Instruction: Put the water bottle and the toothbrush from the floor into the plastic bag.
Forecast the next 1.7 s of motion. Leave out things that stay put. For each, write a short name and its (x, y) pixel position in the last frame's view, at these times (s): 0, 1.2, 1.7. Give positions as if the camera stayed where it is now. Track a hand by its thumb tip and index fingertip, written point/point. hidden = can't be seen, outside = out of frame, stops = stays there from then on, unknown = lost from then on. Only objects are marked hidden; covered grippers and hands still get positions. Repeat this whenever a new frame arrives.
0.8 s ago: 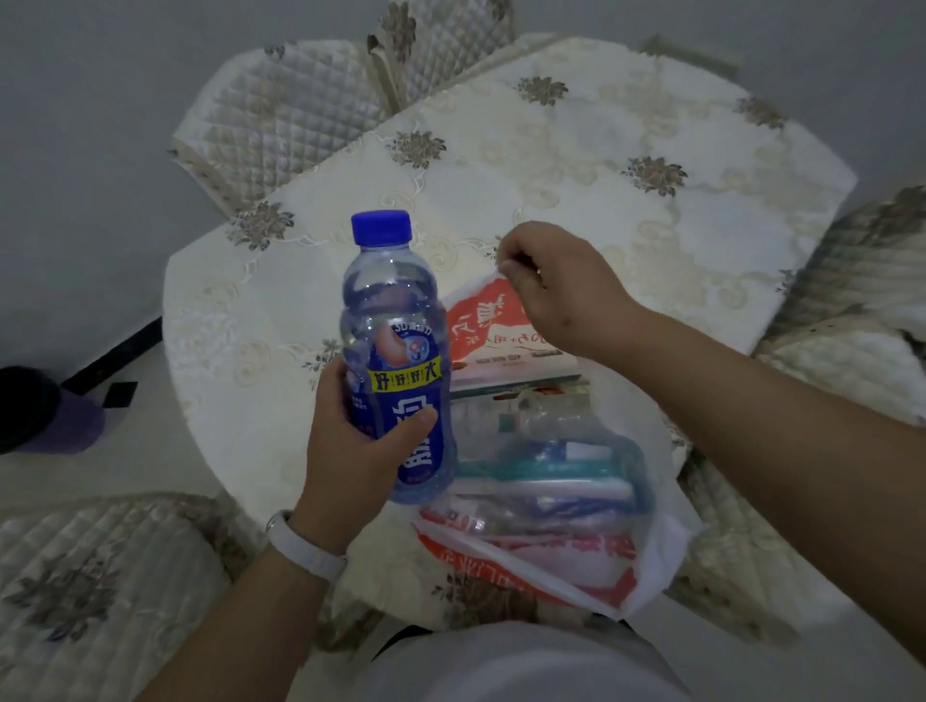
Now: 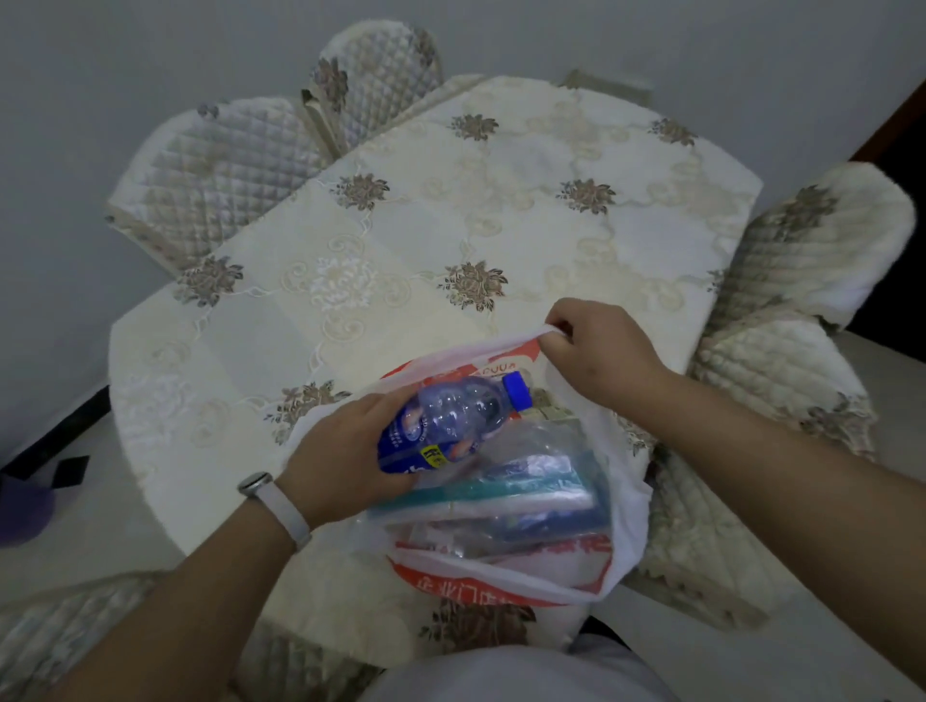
blue plastic water bottle: (446, 421) (466, 438) (460, 445)
white and red plastic bag: (492, 478) (483, 488) (476, 491)
left hand: (419, 474)/(417, 388) (451, 493)/(438, 419) (437, 478)/(426, 419)
right hand: (549, 328)/(552, 336) (544, 406)/(546, 408) (537, 418)/(539, 387)

